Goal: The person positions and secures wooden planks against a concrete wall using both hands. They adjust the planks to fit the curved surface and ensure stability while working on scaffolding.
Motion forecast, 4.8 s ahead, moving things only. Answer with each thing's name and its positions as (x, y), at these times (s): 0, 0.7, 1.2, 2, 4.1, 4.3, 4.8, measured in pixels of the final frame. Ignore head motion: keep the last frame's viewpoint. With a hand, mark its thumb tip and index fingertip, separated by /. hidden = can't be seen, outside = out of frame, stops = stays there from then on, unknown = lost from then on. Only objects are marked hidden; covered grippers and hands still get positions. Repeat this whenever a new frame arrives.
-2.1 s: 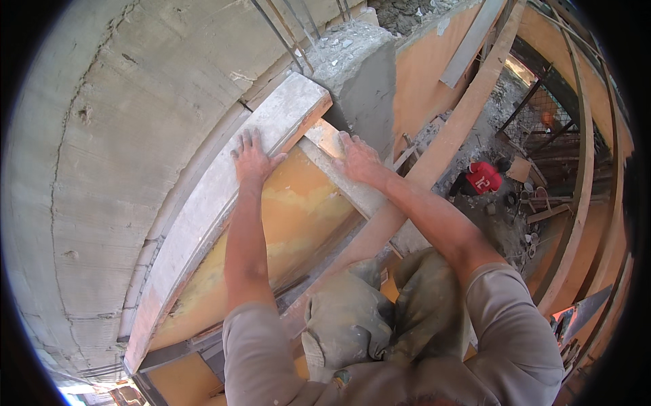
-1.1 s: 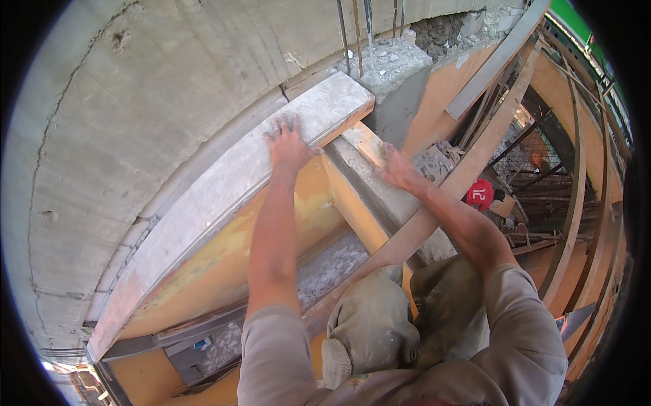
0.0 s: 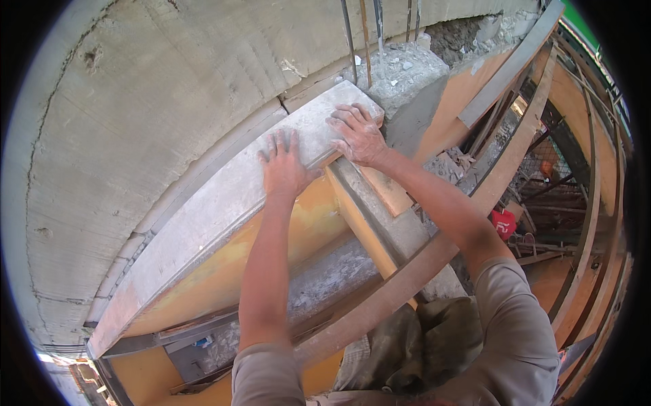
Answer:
short wooden block: (386, 187) (386, 187) (386, 187) (369, 160) (378, 170) stops
long whitish-grey plank: (216, 211) (179, 235) (179, 245) (212, 212) (216, 205) stops
left hand: (319, 173)/(291, 131) (329, 160)/(302, 123) (328, 161)/(301, 125) (318, 163)/(295, 126) (399, 256)/(374, 216) (368, 312)/(334, 281) (363, 310)/(331, 289)
right hand: (332, 143)/(333, 120) (334, 121)/(333, 103) (334, 119)/(333, 103) (364, 182)/(371, 166) (476, 275)/(478, 268) (479, 271)/(480, 264) (457, 299)/(476, 268)

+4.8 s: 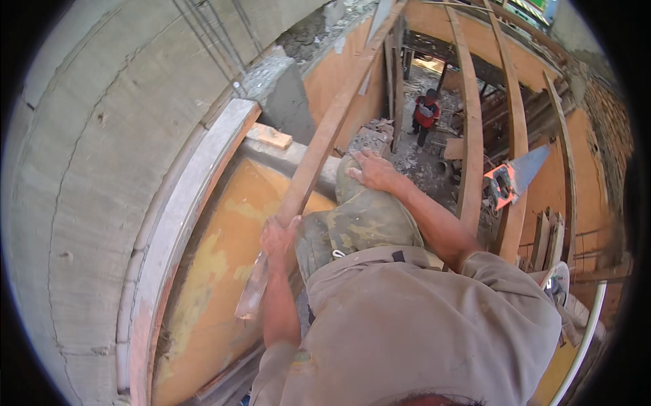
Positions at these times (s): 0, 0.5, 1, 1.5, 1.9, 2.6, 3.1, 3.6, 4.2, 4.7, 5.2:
hand saw with orange handle: (519, 175) (519, 175) (528, 178) (521, 198) (513, 197) stops
left hand: (301, 218)/(276, 218) (295, 225)/(273, 221) (300, 226)/(275, 222) (303, 226)/(278, 222) (303, 226)/(278, 223) (301, 229)/(275, 224) (313, 203)/(286, 197) (308, 207)/(282, 194) (296, 196)/(274, 193) (300, 209)/(274, 204) (306, 221)/(280, 214)
right hand: (352, 171)/(358, 150) (424, 167)/(435, 154) (490, 199)/(500, 184) (480, 209)/(490, 188) (468, 211)/(482, 191) (404, 205)/(415, 202) (407, 196)/(417, 203) (409, 197)/(418, 204) (402, 187)/(408, 201) (400, 197)/(409, 209) (405, 210)/(416, 215)

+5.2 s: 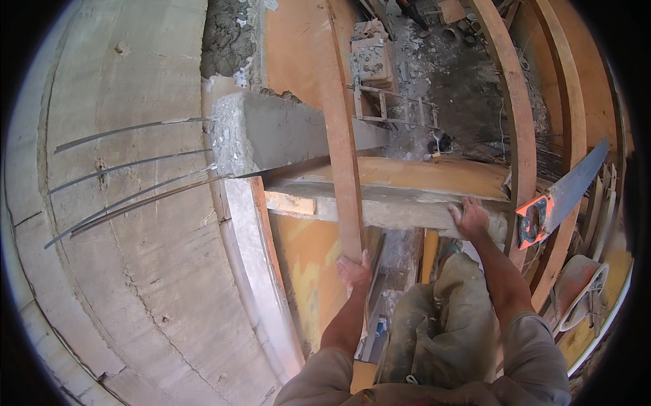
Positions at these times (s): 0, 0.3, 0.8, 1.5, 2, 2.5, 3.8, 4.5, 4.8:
left hand: (365, 251)/(342, 255) (366, 253)/(340, 254) (387, 274)/(350, 254) (382, 325)/(363, 319) outside (165, 135)/(176, 133) (259, 115)/(255, 101) (273, 86)/(272, 90) (277, 92)/(276, 100)
right hand: (451, 208)/(464, 200) (450, 210)/(463, 203) (447, 210)/(460, 202) (449, 244)/(460, 223) (468, 299)/(477, 286) (403, 146)/(421, 143) (338, 122)/(365, 128) (343, 120)/(366, 126) (346, 119)/(371, 124)

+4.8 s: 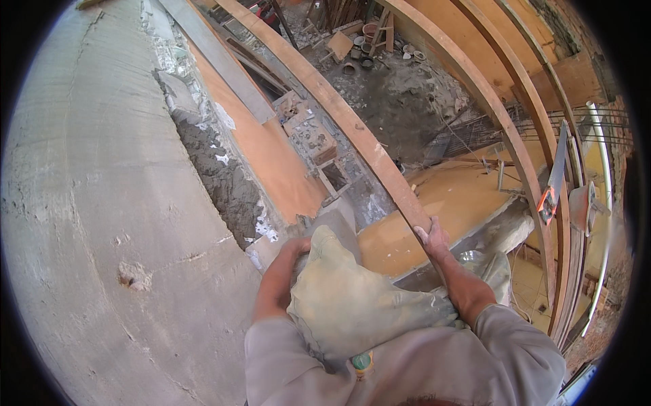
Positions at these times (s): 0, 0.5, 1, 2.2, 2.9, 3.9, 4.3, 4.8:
left hand: (325, 233)/(316, 238) (331, 235)/(326, 245) (331, 237)/(326, 251) (318, 235)/(311, 228) (361, 111)/(325, 93) (361, 120)/(330, 100) (358, 119)/(329, 98) (356, 119)/(327, 98)
right hand: (415, 229)/(430, 220) (407, 208)/(421, 201) (405, 205)/(420, 201) (403, 208)/(417, 205) (401, 208)/(416, 205) (402, 214)/(415, 210) stops

